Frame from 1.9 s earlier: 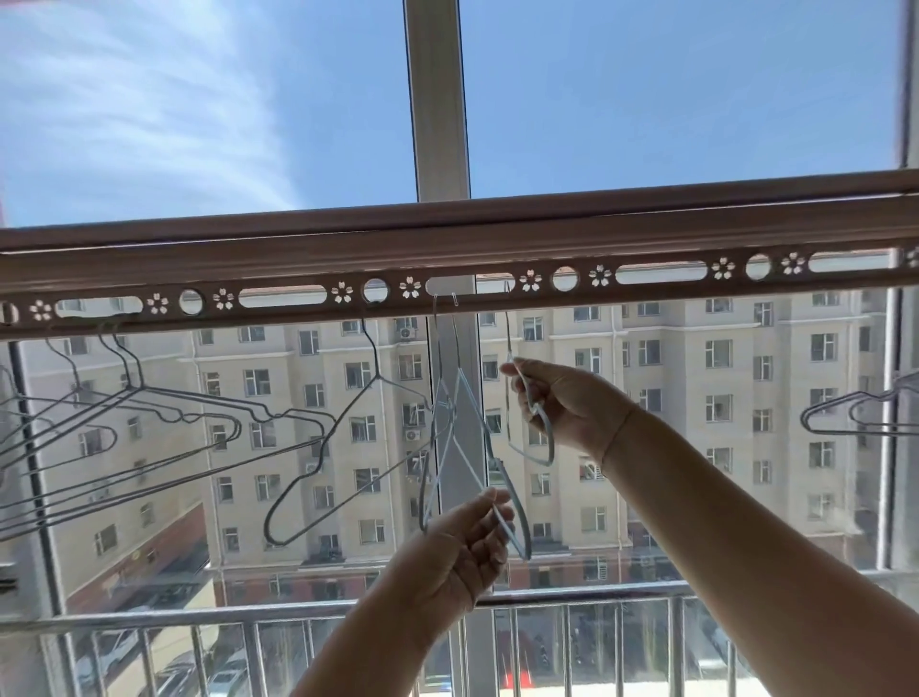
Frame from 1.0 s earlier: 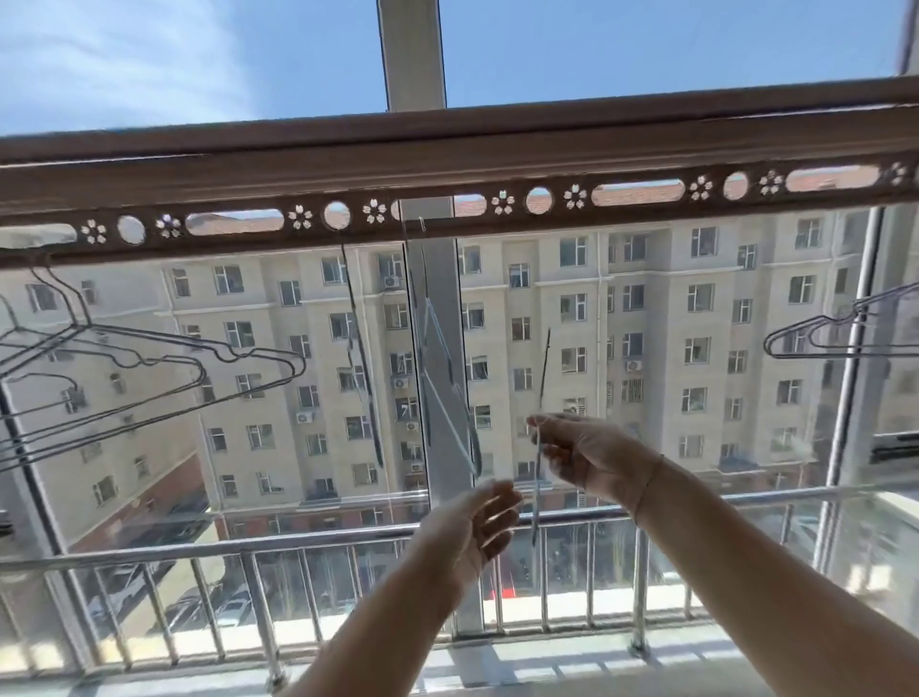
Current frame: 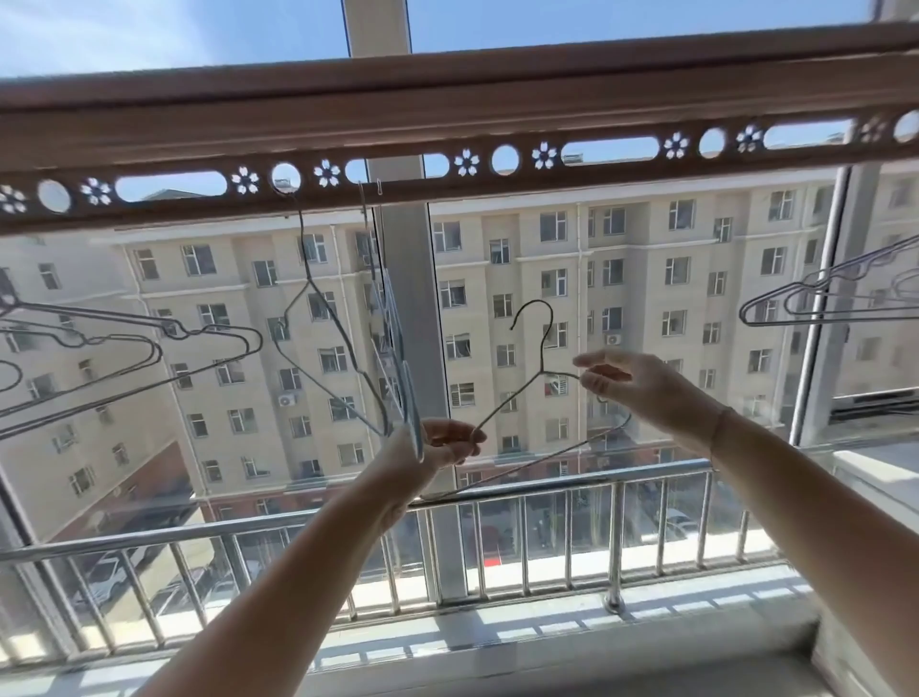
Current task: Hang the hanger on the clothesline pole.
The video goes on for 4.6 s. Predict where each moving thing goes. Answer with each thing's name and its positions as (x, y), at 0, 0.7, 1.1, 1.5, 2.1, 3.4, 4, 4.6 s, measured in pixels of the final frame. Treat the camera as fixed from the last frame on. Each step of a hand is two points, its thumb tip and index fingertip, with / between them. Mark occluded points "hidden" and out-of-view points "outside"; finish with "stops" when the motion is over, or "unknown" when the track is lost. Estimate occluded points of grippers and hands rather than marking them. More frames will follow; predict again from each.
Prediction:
grey-green wire hanger: (534, 431) (550, 403) (521, 339) (465, 319) (459, 336) stops
light blue wire hanger: (402, 366) (402, 366) (402, 366) (402, 366) (402, 366) (456, 548) (437, 575) (549, 517)
left hand: (469, 449)/(482, 437) (431, 395)/(426, 373) (413, 392)/(436, 403) (401, 399)/(437, 399) (394, 394)/(434, 403) (428, 460)/(454, 473) (450, 538)/(477, 538) (448, 451)/(465, 440)
right hand: (581, 379)/(572, 365) (571, 346)/(559, 365) (522, 282)/(504, 290) (480, 264)/(464, 273) (448, 280)/(442, 283) (438, 497)/(433, 514) (519, 503)/(515, 461) (577, 483)/(560, 501)

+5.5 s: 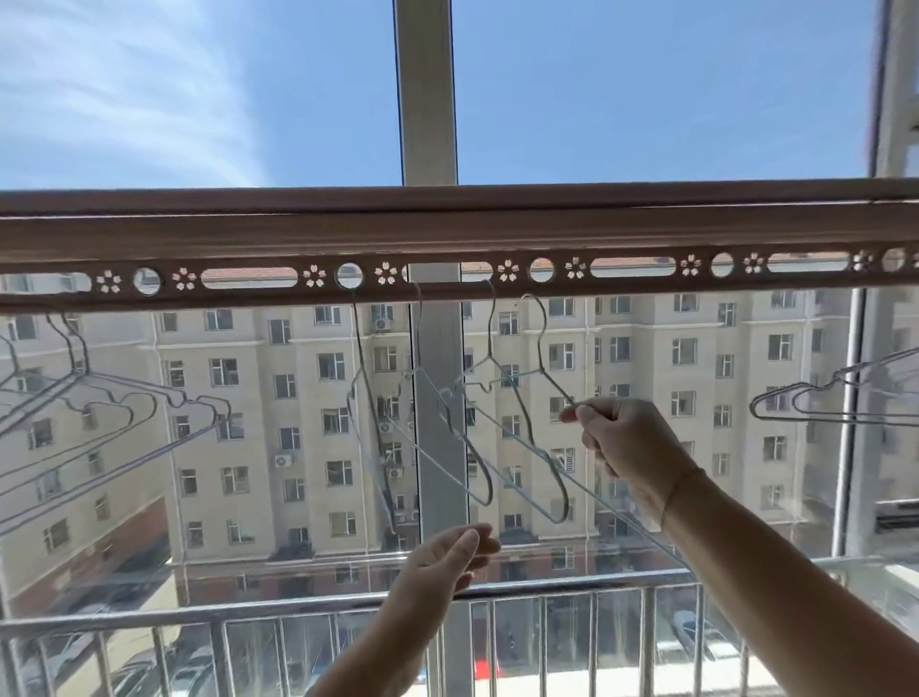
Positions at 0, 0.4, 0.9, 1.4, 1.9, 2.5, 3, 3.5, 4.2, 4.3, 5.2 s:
light blue wire hanger: (560, 453) (552, 421) (541, 432) (557, 453) (548, 457) (548, 457) hidden hidden hidden hidden hidden
left hand: (469, 538)/(494, 535) (479, 540)/(503, 538) (478, 536)/(506, 538) (486, 533)/(515, 536) (536, 555)/(563, 560) (801, 557)/(833, 569) outside outside outside outside outside
right hand: (583, 404)/(559, 419) (586, 380)/(563, 391) (565, 374)/(547, 389) (566, 397)/(540, 404) (638, 410)/(614, 402) outside/(918, 505) outside outside outside outside outside

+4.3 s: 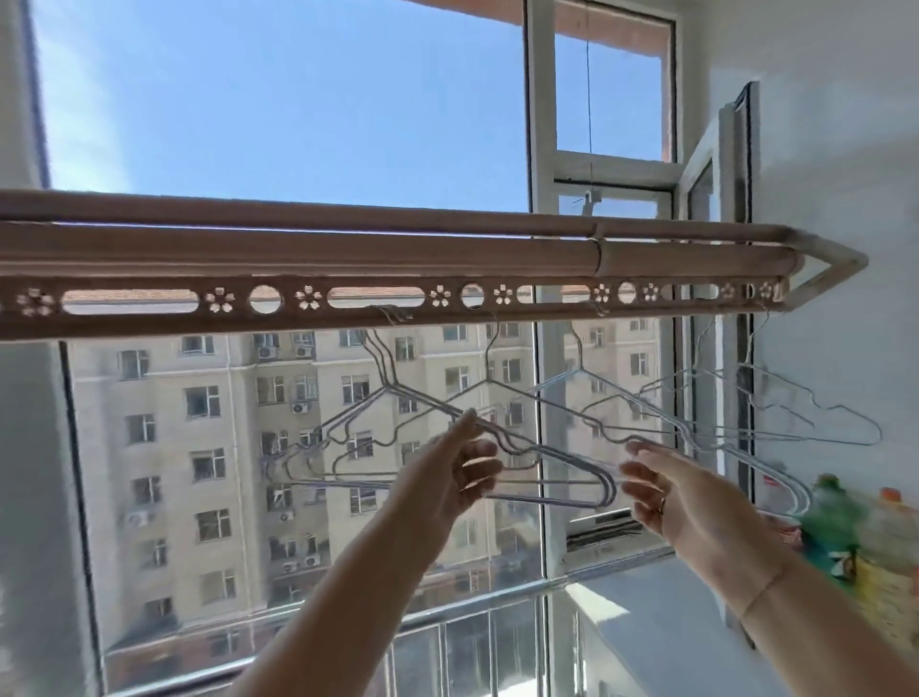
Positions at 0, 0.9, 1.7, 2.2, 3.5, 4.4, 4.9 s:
blue-violet wire hanger: (409, 451) (376, 488) (366, 462) (360, 452) (346, 486) (332, 484) (321, 469)
pale pink wire hanger: (405, 435) (410, 449) (432, 444) (431, 440) (413, 425) (387, 429) (377, 423)
lavender wire hanger: (424, 451) (409, 485) (434, 480) (432, 476) (426, 455) (429, 466) (439, 456)
left hand: (481, 419)/(492, 435) (390, 425)/(395, 435) (375, 399)/(383, 411) (368, 391)/(374, 404) (361, 422)/(372, 435) (337, 416)/(352, 424) (324, 405)/(331, 419)
right hand: (633, 459)/(619, 450) (384, 419)/(387, 433) (405, 412)/(398, 424) (402, 404)/(396, 420) (399, 387)/(391, 404) (395, 394)/(389, 409) (402, 391)/(393, 404)

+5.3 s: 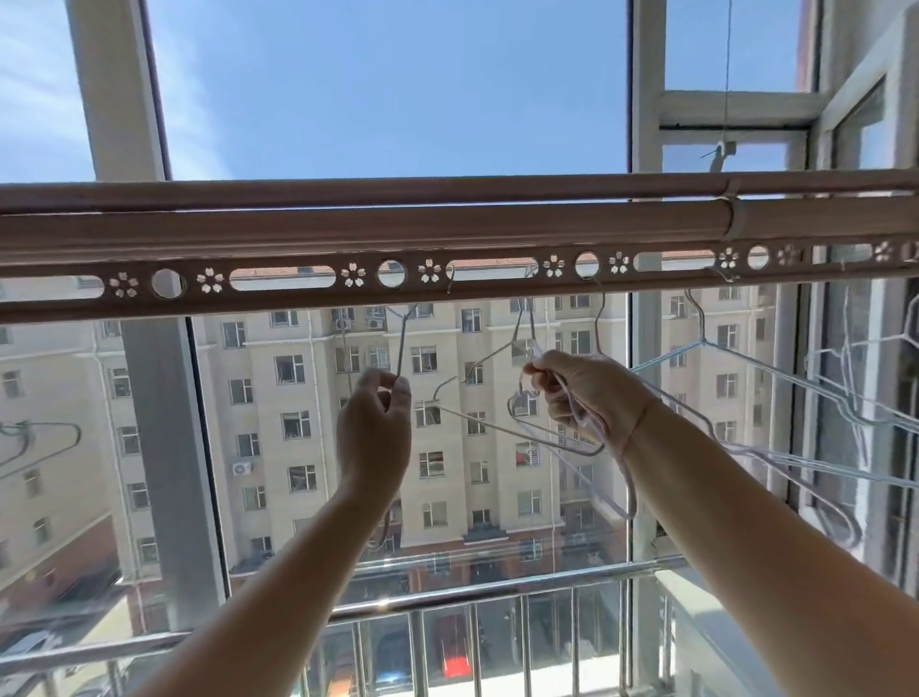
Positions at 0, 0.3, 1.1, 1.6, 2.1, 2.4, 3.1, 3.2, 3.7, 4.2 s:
blue-violet wire hanger: (385, 438) (420, 454) (435, 466) (440, 464) (433, 469) (430, 476) (431, 483) (433, 462) (435, 531) (423, 689)
pale pink wire hanger: (514, 402) (513, 410) (530, 436) stops
lavender wire hanger: (566, 431) (546, 439) (545, 444) (550, 458) (537, 450) (549, 484) (555, 482) stops
left hand: (401, 375)/(403, 384) (430, 405)/(435, 418) (456, 399)/(463, 413) (460, 398)/(466, 412) (459, 394)/(464, 410) (454, 402)/(461, 415) (445, 403)/(459, 415) (449, 387)/(461, 400) (437, 477)/(451, 490) (370, 648)/(381, 662)
right hand: (533, 363)/(525, 375) (518, 362)/(512, 384) (524, 364)/(517, 373) (547, 374)/(520, 379) (521, 364)/(510, 373) (524, 387)/(509, 380) (550, 394)/(521, 404) (561, 389)/(528, 402) (601, 462)/(561, 471) (493, 626)/(486, 591)

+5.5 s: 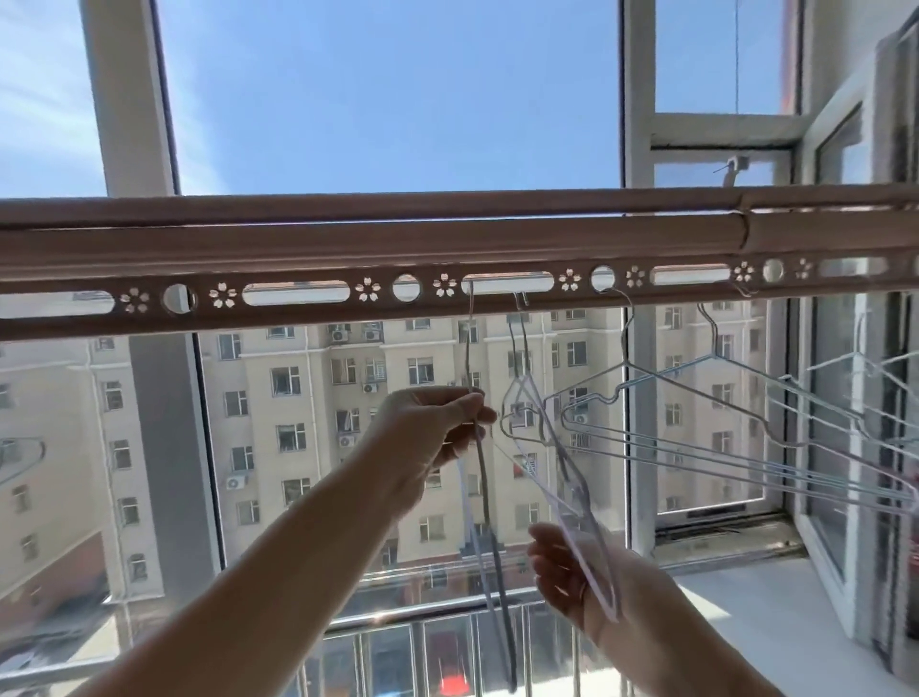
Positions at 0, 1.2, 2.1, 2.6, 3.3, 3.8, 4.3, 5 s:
blue-violet wire hanger: (484, 510) (497, 475) stops
pale pink wire hanger: (534, 438) (534, 438) (534, 438) (529, 446) (526, 424) (523, 464) (516, 685) outside
lavender wire hanger: (557, 481) (562, 481) (580, 481) (592, 479) (588, 460) (583, 472) (593, 487) (573, 486)
left hand: (480, 402)/(488, 400) (522, 524)/(541, 546) (580, 483)/(587, 496) (526, 472)/(538, 479) (526, 434)/(543, 440) (550, 483)/(552, 491) outside outside
right hand: (555, 544)/(523, 551) (546, 418)/(547, 421) (552, 449)/(552, 439) (565, 422)/(564, 447) (564, 404)/(555, 429) (565, 416)/(557, 440) (649, 454)/(615, 469) (555, 694)/outside

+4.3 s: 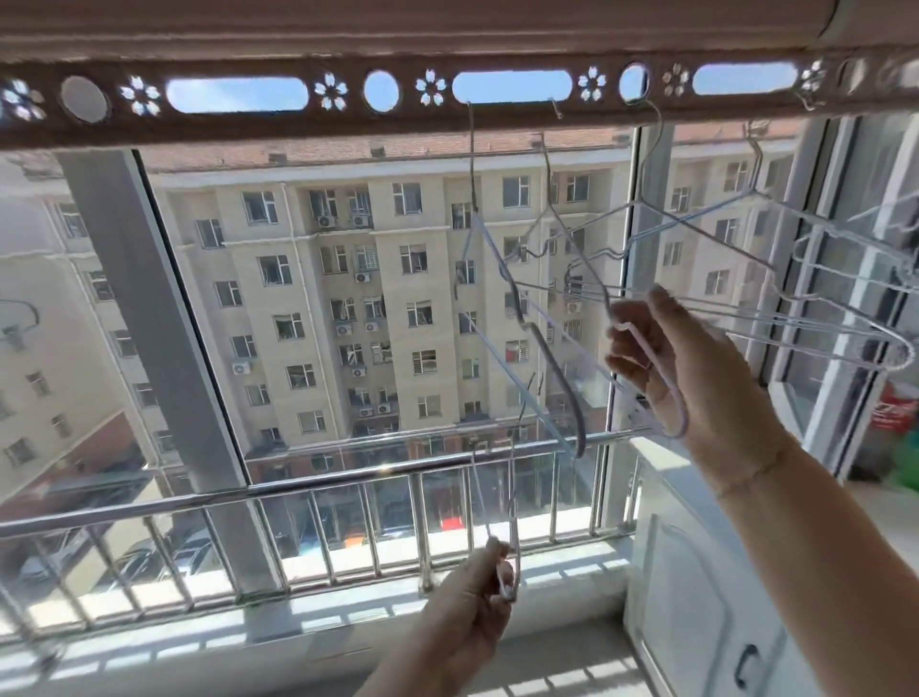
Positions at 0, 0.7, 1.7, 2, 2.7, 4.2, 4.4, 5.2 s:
blue-violet wire hanger: (510, 323) (510, 323) (510, 323) (510, 323) (510, 323) (426, 335) (427, 333) (515, 326)
pale pink wire hanger: (498, 510) (537, 568) (521, 562) (546, 509) (520, 495) (474, 288) stops
lavender wire hanger: (589, 316) (570, 312) stops
left hand: (507, 545)/(514, 560) (516, 628)/(519, 633) (532, 509)/(547, 507) (555, 448)/(567, 445) (433, 328)/(475, 337) (433, 330)/(449, 333) (435, 332)/(453, 336) (581, 402)/(601, 411)
right hand: (652, 290)/(612, 309) (533, 517)/(521, 523) (565, 514)/(562, 516) (556, 561)/(552, 568) (530, 542)/(519, 545) (481, 323)/(473, 309) (493, 341)/(469, 330) (594, 209)/(570, 244)

